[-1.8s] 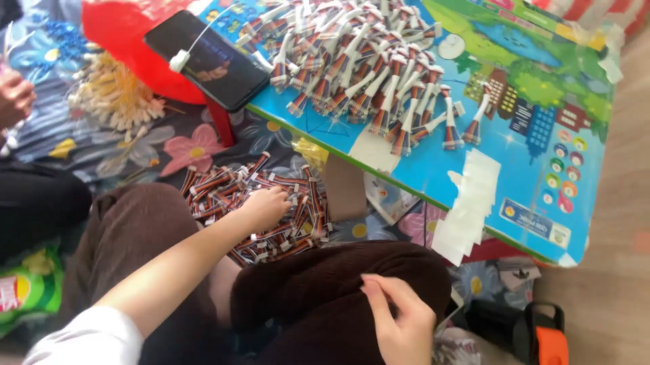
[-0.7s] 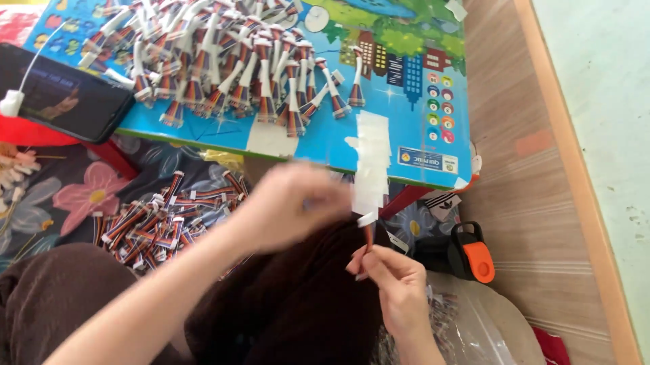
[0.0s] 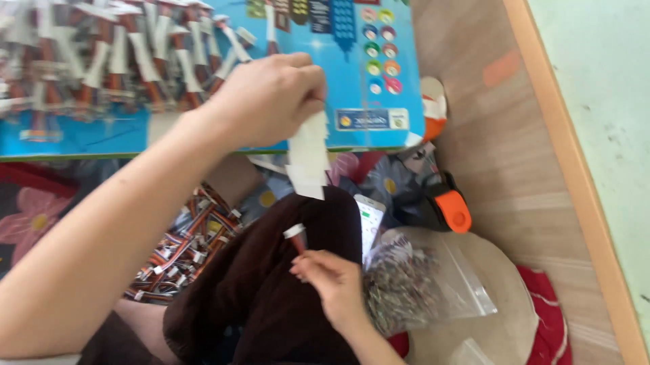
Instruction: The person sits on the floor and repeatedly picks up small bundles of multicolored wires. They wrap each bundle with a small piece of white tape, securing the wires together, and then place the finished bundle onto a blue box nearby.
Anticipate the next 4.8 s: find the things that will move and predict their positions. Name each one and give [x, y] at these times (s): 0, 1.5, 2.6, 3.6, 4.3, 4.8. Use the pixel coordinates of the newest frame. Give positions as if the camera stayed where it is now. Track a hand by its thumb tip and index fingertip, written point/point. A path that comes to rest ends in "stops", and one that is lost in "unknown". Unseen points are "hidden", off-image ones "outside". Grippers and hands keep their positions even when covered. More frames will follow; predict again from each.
multicolored wire bundle: [301, 249] [361, 182] [354, 238] [241, 265] [259, 257] [238, 249]
small white tape piece: hidden [313, 297] [286, 242] [184, 184] [204, 209] [234, 274]
small white tape piece: hidden [289, 320] [175, 159] [157, 160] stops
left hand: [316, 101]/[309, 97] [291, 343]/[276, 342] [177, 157]/[148, 157] [223, 284]/[185, 197] [205, 280]/[191, 221] [218, 288]/[223, 278]
right hand: [305, 268]/[298, 261] [358, 208]/[348, 202] [318, 251]/[338, 268] [269, 267]/[248, 267] [270, 278]/[258, 281] [260, 280]/[258, 252]

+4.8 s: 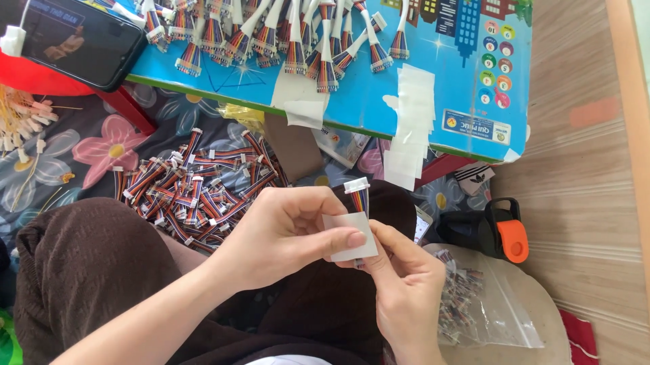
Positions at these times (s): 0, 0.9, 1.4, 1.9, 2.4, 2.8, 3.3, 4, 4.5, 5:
multicolored wire bundle: [361, 215] [355, 227] [344, 250] [324, 256] [324, 256] [320, 259] hidden hidden hidden hidden
multicolored wire bundle: hidden hidden hidden hidden hidden hidden hidden [322, 217] [339, 233] [342, 254]
small white tape piece: [350, 236] [349, 220] [342, 250] [328, 257] [325, 258] [323, 259] hidden hidden hidden hidden
left hand: [355, 242]/[353, 236] [324, 193]/[326, 228] [330, 265]/[329, 264] [313, 257]/[320, 258] [318, 259]/[307, 255] [323, 272]/[300, 252] unknown
right hand: [364, 249]/[362, 224] [365, 249]/[373, 242] [352, 266]/[374, 238] [343, 273]/[342, 260] [329, 264]/[330, 253] [336, 271]/[323, 263] [366, 215]/[353, 187] [343, 218]/[318, 220] [350, 238]/[319, 240] [348, 245]/[307, 239]

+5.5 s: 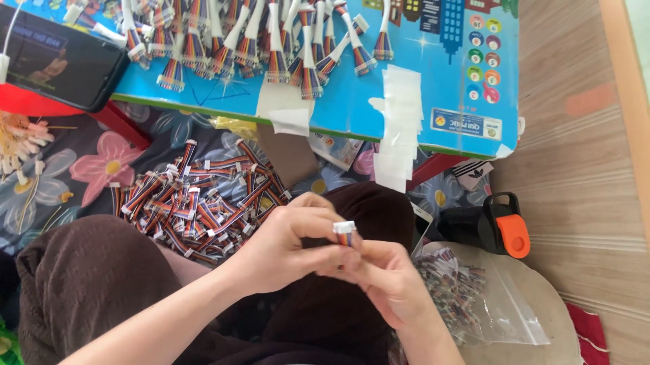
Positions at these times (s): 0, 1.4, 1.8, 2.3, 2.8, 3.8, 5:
multicolored wire bundle: [346, 243] [446, 178] [452, 184] [424, 223] [390, 219] [361, 250] [359, 261]
small white tape piece: hidden [413, 175] [412, 212] [388, 230] [387, 248] [362, 233] [365, 263]
left hand: [343, 260]/[351, 252] [413, 157]/[407, 158] [403, 233]/[402, 230] [375, 244]/[374, 212] [378, 250]/[370, 249] [344, 243]/[359, 255] [351, 263]/[338, 260]
right hand: [354, 260]/[338, 257] [453, 178]/[445, 183] [459, 188]/[450, 192] [434, 237]/[420, 232] [391, 247]/[381, 224] [365, 269]/[377, 266] [358, 280]/[361, 259]

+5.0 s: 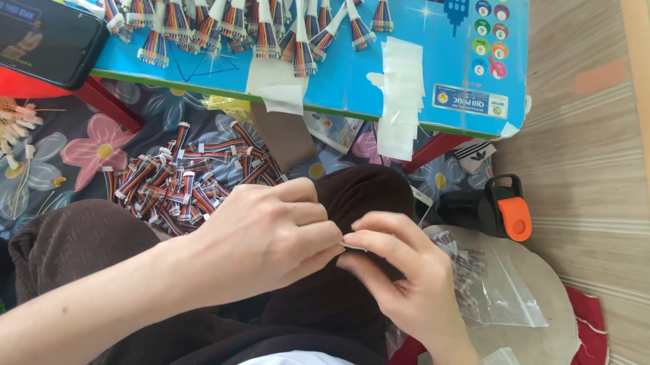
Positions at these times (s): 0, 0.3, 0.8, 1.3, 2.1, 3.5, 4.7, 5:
multicolored wire bundle: hidden hidden hidden hidden [322, 261] [365, 216] [337, 204] [322, 218]
small white tape piece: [282, 98] [282, 98] [282, 98] [282, 98] [282, 98] [315, 213] [333, 210] [321, 215]
left hand: [336, 247]/[322, 244] [339, 253]/[324, 243] outside [239, 192]/[232, 194] [308, 256]/[317, 256] [305, 214]/[316, 204] [315, 186]/[308, 210] [287, 222]/[314, 243]
right hand: [345, 265]/[348, 243] [348, 262]/[344, 246] [344, 222]/[329, 194] [324, 228]/[311, 212] [319, 267]/[289, 271] [373, 221]/[357, 227] [351, 234]/[349, 220] [339, 238]/[344, 229]

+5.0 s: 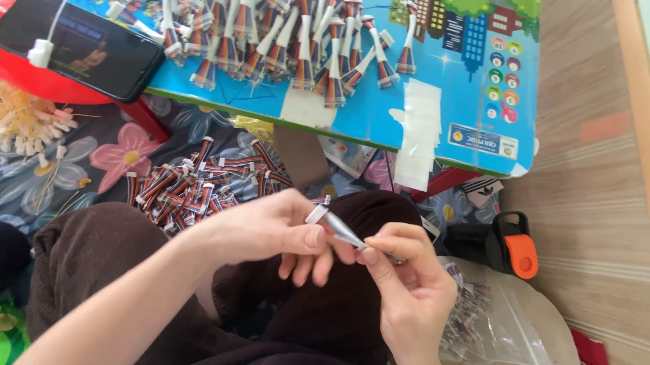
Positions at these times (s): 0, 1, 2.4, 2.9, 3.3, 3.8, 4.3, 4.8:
multicolored wire bundle: [352, 237] [330, 261] hidden hidden hidden hidden hidden hidden
multicolored wire bundle: hidden hidden hidden hidden [306, 235] [335, 271] [366, 240] [364, 239]
small white tape piece: [347, 234] [332, 262] hidden hidden hidden hidden hidden hidden
left hand: [327, 238]/[343, 260] [325, 264]/[327, 263] unknown
right hand: [365, 258]/[370, 249] [348, 280]/[345, 262] [366, 240]/[359, 209] [346, 239]/[334, 220] [312, 237]/[292, 240] [342, 278]/[318, 277] [370, 243]/[356, 245] [367, 243]/[353, 243]

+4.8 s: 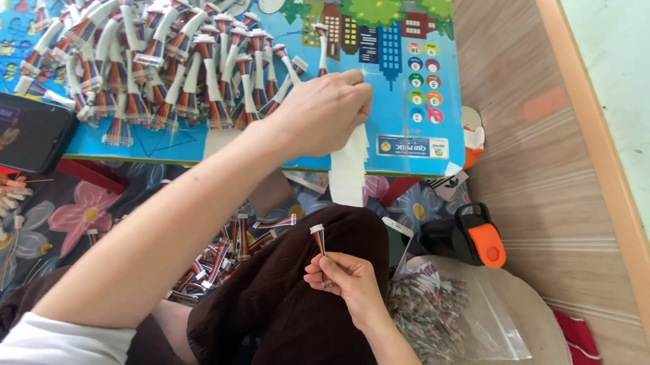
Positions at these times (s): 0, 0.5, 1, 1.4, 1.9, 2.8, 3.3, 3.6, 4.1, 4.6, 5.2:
multicolored wire bundle: [323, 255] [319, 255] [423, 89] [414, 91] [412, 92] [413, 90] [410, 89] [320, 178] [329, 222] [314, 238] [352, 224]
strip of overlapping white tape pieces: hidden hidden hidden hidden hidden [345, 176] [309, 225] [298, 255] [269, 275] [265, 294] [306, 253]
small white tape piece: hidden hidden hidden hidden hidden hidden [297, 263] [256, 278] [230, 271] [223, 294] [173, 161]
left hand: [362, 112]/[354, 113] [358, 114]/[351, 114] [355, 110]/[350, 111] [351, 113]/[347, 115] [352, 112]/[349, 108] [318, 172]/[319, 178] [291, 284]/[291, 279] [252, 272]/[249, 270] [214, 263]/[207, 266] [203, 279]/[206, 287] [166, 171]/[143, 166]
right hand: [325, 260]/[313, 261] [322, 260]/[310, 260] [414, 109]/[405, 104] [406, 109]/[398, 106] [405, 109]/[398, 106] [410, 104]/[396, 104] [406, 110]/[397, 106] [336, 198]/[323, 199] [287, 255]/[329, 252] [278, 270]/[318, 269] [317, 246]/[347, 258]

